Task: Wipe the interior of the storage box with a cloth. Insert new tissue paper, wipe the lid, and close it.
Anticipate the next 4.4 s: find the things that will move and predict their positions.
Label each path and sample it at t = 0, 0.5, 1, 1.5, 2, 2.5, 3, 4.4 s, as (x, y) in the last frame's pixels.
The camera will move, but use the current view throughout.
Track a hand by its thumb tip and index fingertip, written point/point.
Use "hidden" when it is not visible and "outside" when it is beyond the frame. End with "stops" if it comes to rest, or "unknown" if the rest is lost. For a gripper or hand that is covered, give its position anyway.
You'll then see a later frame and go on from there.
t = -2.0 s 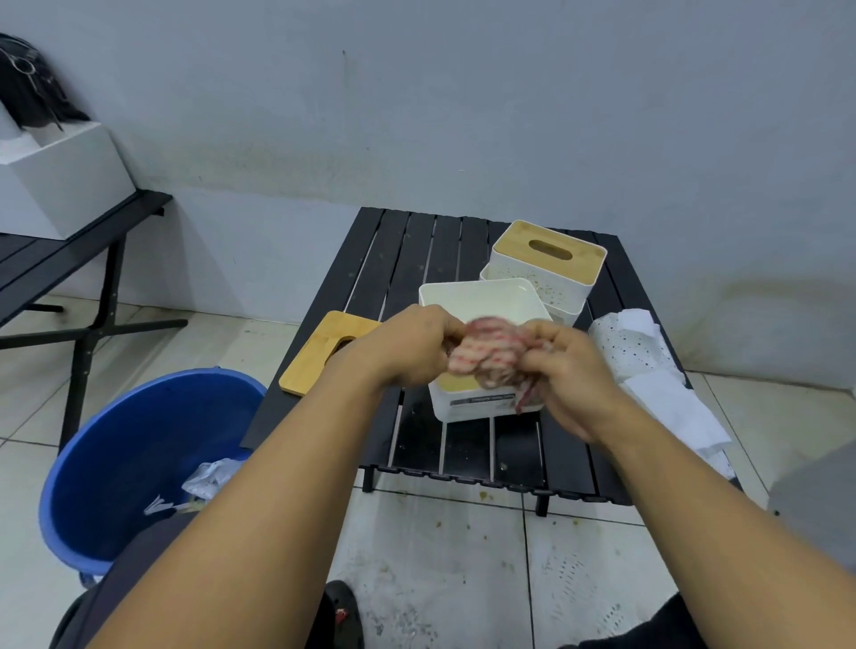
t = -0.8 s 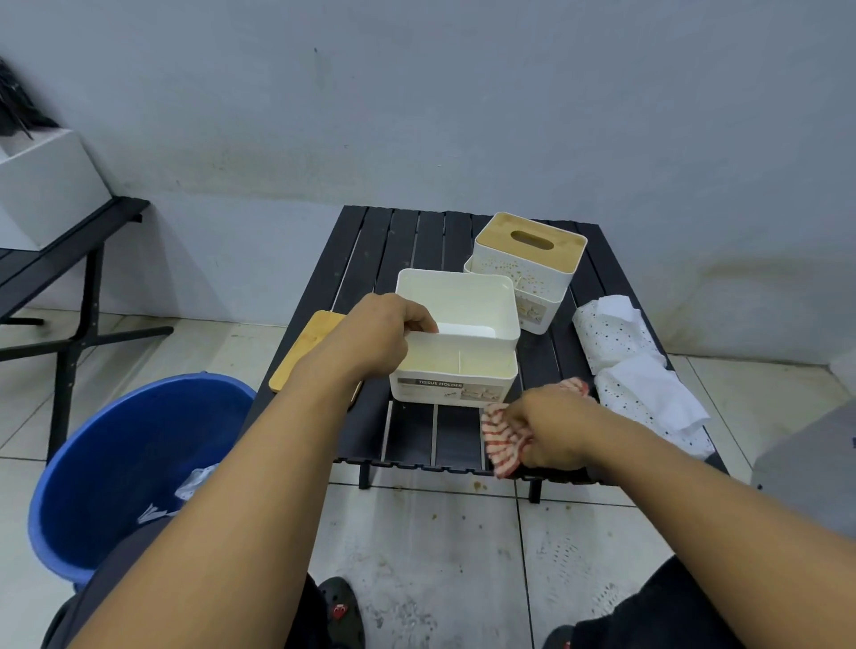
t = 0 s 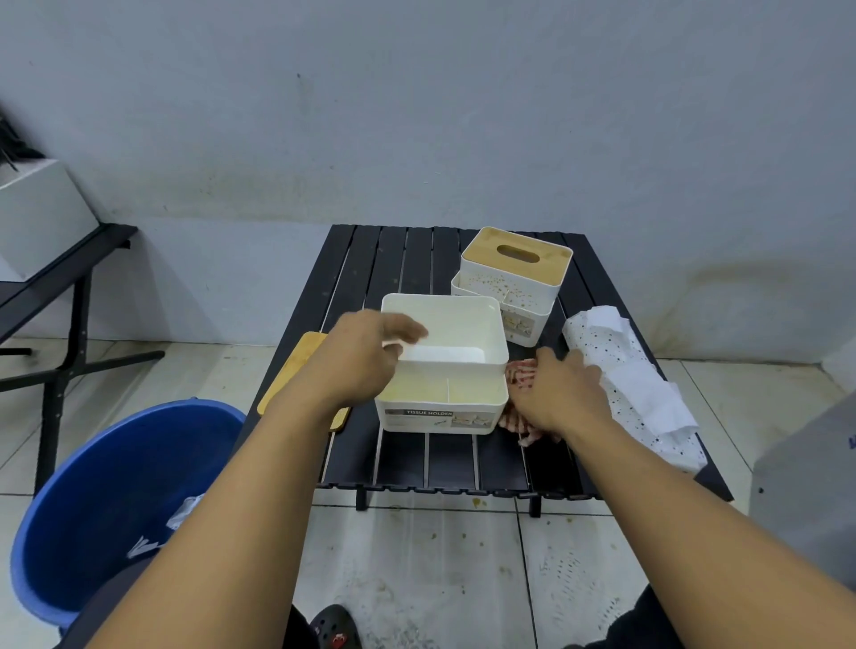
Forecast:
red and white checked cloth: (522, 399) (516, 311) (393, 388) (415, 385) (589, 329) (540, 402) stops
speckled white tissue pack: (601, 340) (601, 340) (601, 340) (601, 340) (601, 340) (601, 340) (588, 331) (436, 307)
left hand: (383, 329)/(415, 317) (375, 336)/(374, 319) (389, 344)/(403, 329) (396, 343)/(414, 333) (388, 335)/(404, 321) (390, 331)/(382, 312) (395, 332)/(401, 326) (396, 346)/(399, 335)
right hand: (508, 384)/(539, 367) (514, 318)/(529, 294) (414, 421)/(409, 396) (427, 405)/(408, 384) (582, 330)/(589, 305) (536, 373)/(520, 335) (558, 347)/(604, 305) (462, 343)/(439, 296)

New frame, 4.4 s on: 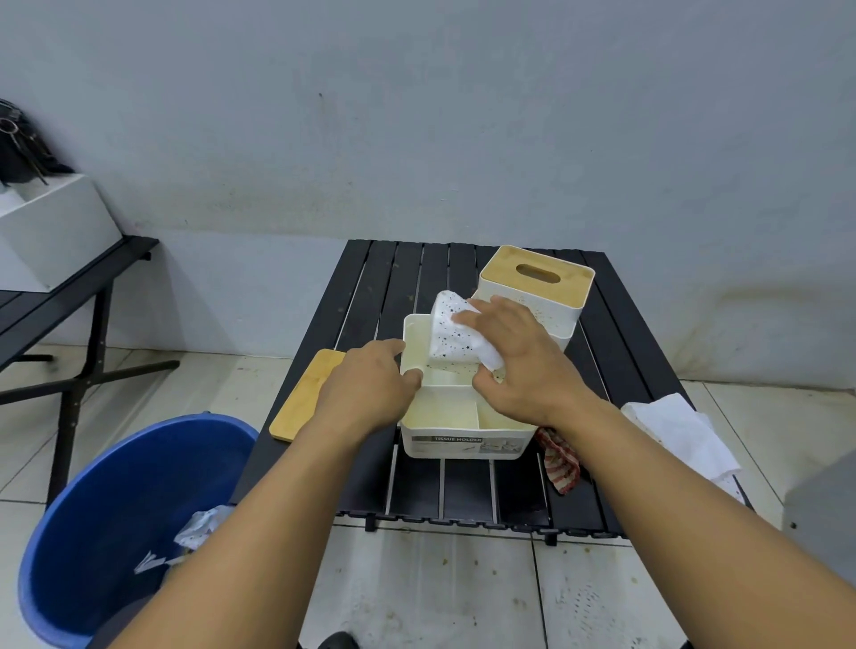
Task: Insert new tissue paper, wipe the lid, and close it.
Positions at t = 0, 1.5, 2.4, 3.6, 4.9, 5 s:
red and white checked cloth: (559, 459) (564, 438) (516, 296) (497, 255) (482, 307) (502, 293)
slotted bamboo lid: (308, 393) (339, 397) (422, 290) (481, 354) (428, 308) (455, 322)
speckled white tissue pack: (459, 335) (479, 349) (479, 349) hidden hidden hidden
left hand: (413, 369)/(416, 357) (388, 397)/(325, 345) (380, 245)/(438, 252) (458, 297)/(506, 302) (384, 273)/(448, 272) (412, 283)/(478, 286)
right hand: (482, 368)/(458, 318) (536, 394)/(532, 367) (493, 252)/(501, 243) (480, 232)/(480, 248) (463, 298)/(471, 311) (488, 278)/(493, 292)

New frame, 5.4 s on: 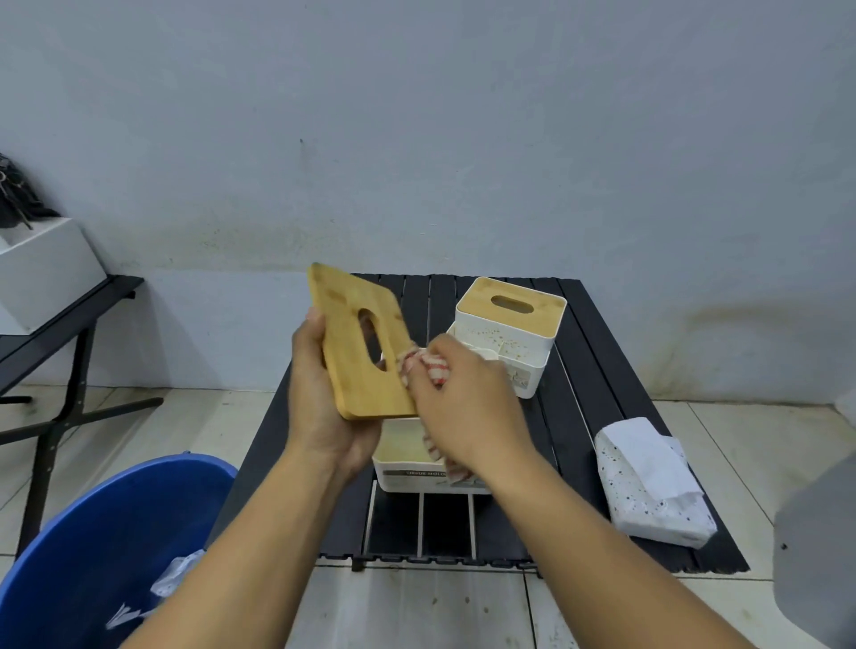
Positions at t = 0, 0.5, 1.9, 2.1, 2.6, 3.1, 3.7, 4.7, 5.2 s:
red and white checked cloth: (425, 369) (423, 328) (436, 379) (459, 346) (498, 330) (407, 316) (414, 327) (432, 346) (442, 352)
slotted bamboo lid: (364, 343) (414, 381) (392, 336) (398, 338) (415, 348) (448, 425) (442, 426) (393, 347) (396, 361)
left hand: (320, 309)/(376, 306) (401, 335)/(455, 344) (392, 295)/(359, 283) (380, 293)/(326, 287) (359, 315)/(391, 296) (414, 334)/(457, 328) (414, 343)/(453, 340) (332, 313)/(379, 309) (336, 323)/(376, 316)
right hand: (404, 357)/(418, 369) (404, 312)/(418, 323) (399, 309)/(408, 326) (402, 337)/(419, 325) (508, 276)/(492, 291) (417, 310)/(402, 291) (409, 325)/(408, 311) (434, 342)/(438, 330) (441, 346)/(445, 337)

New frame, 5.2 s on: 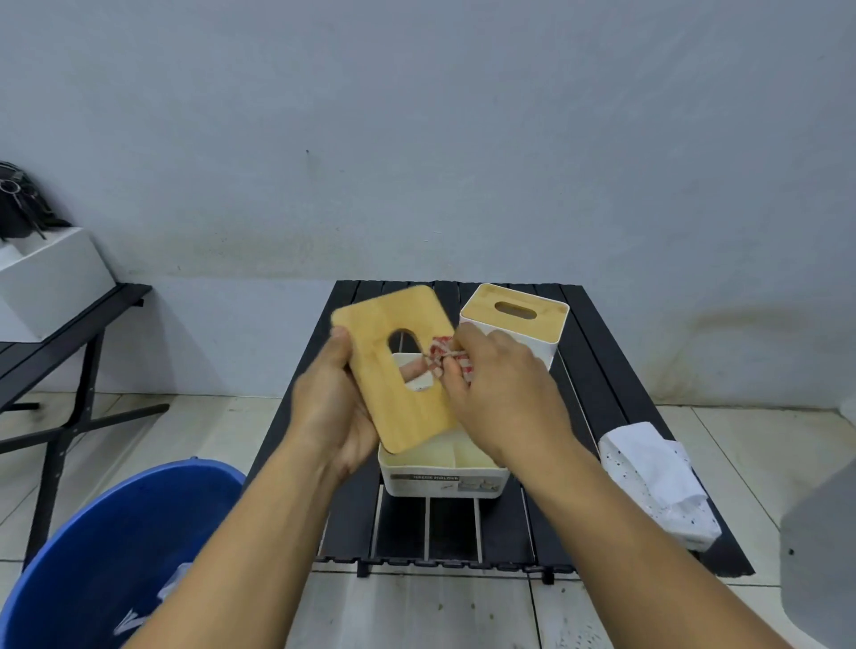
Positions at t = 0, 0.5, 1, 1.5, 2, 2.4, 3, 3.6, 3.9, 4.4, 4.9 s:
red and white checked cloth: (448, 357) (491, 325) (491, 324) (495, 290) (523, 294) (420, 307) (482, 321) (448, 327) (507, 313) (363, 356) (449, 340)
slotted bamboo lid: (403, 367) (474, 406) (460, 400) (430, 331) (429, 326) (384, 341) (384, 381) (366, 393) (394, 371) (363, 390) (394, 366)
left hand: (344, 330)/(383, 323) (419, 353)/(461, 354) (399, 345)/(437, 342) (435, 349)/(437, 327) (414, 345)/(418, 321) (410, 339)/(418, 324) (388, 375)/(415, 366) (381, 380)/(410, 373) (373, 373)/(407, 369) (338, 371)/(359, 363) (365, 382)/(396, 374)
right hand: (447, 352)/(450, 343) (493, 319)/(495, 312) (490, 315)/(495, 318) (502, 240)/(500, 263) (507, 266)/(510, 280) (423, 279)/(437, 286) (491, 290)/(490, 274) (456, 316)/(444, 294) (524, 278)/(516, 264) (363, 380)/(366, 343) (456, 328)/(458, 288)

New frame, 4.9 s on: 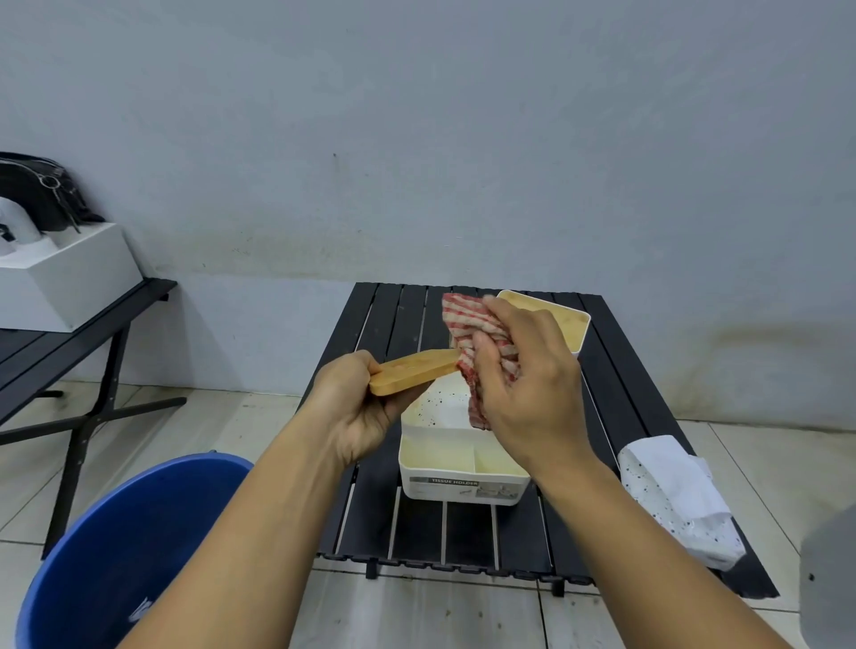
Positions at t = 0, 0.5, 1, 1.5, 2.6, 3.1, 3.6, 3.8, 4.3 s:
red and white checked cloth: (476, 345) (521, 315) (560, 311) (439, 320) (578, 318) (520, 355) (622, 328) (616, 413) (582, 455)
slotted bamboo lid: (417, 369) (448, 314) (465, 308) (467, 329) (479, 341) (477, 338) (423, 318) (412, 318) (415, 334)
left hand: (388, 384)/(418, 377) (393, 311)/(387, 304) (422, 340)/(425, 318) (408, 348)/(414, 365) (431, 335)/(467, 321) (451, 344)/(468, 331) (370, 317)/(395, 307) (359, 315)/(382, 310) (354, 324)/(380, 322)
right hand: (483, 335)/(487, 295) (521, 327)/(497, 306) (568, 292)/(562, 262) (443, 339)/(429, 289) (540, 313)/(558, 302) (499, 338)/(501, 355) (622, 296)/(607, 305) (599, 380)/(603, 399) (542, 378)/(558, 368)

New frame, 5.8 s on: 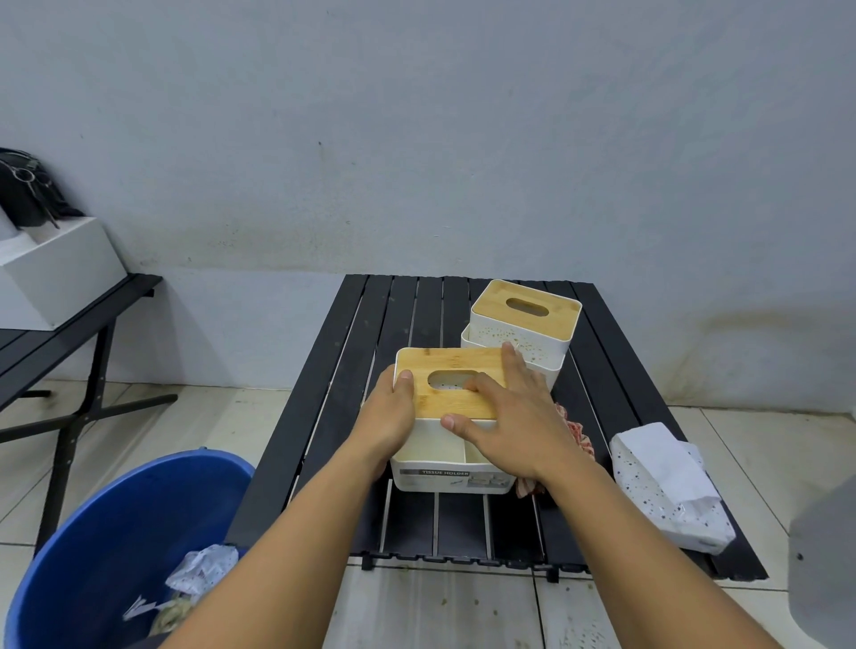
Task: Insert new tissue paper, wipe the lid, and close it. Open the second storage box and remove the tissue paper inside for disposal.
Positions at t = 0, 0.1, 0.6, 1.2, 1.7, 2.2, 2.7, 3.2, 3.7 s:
red and white checked cloth: (572, 442) (572, 442) (572, 442) (531, 451) (535, 422) (529, 413) (429, 413) (584, 417) (603, 394)
white storage box with compartments: (452, 431) (453, 431) (454, 431) (418, 419) (396, 351) (397, 348) (397, 345) stops
slotted bamboo lid: (451, 381) (450, 382) (452, 383) (418, 371) (395, 311) (399, 307) stops
left hand: (401, 368)/(414, 369) (400, 369)/(414, 369) (407, 372)/(396, 362) (468, 397)/(431, 352) (437, 333)/(410, 310) (437, 327)/(411, 306) (437, 327)/(412, 304) (494, 345)/(489, 317) (538, 414)/(544, 362)
right hand: (447, 415)/(452, 376) (446, 414)/(455, 378) (449, 412)/(460, 383) (505, 464)/(517, 420) (545, 454)/(533, 436) (531, 434)/(548, 404) (453, 456)/(432, 432) (588, 411)/(573, 401) (616, 383)/(599, 371)

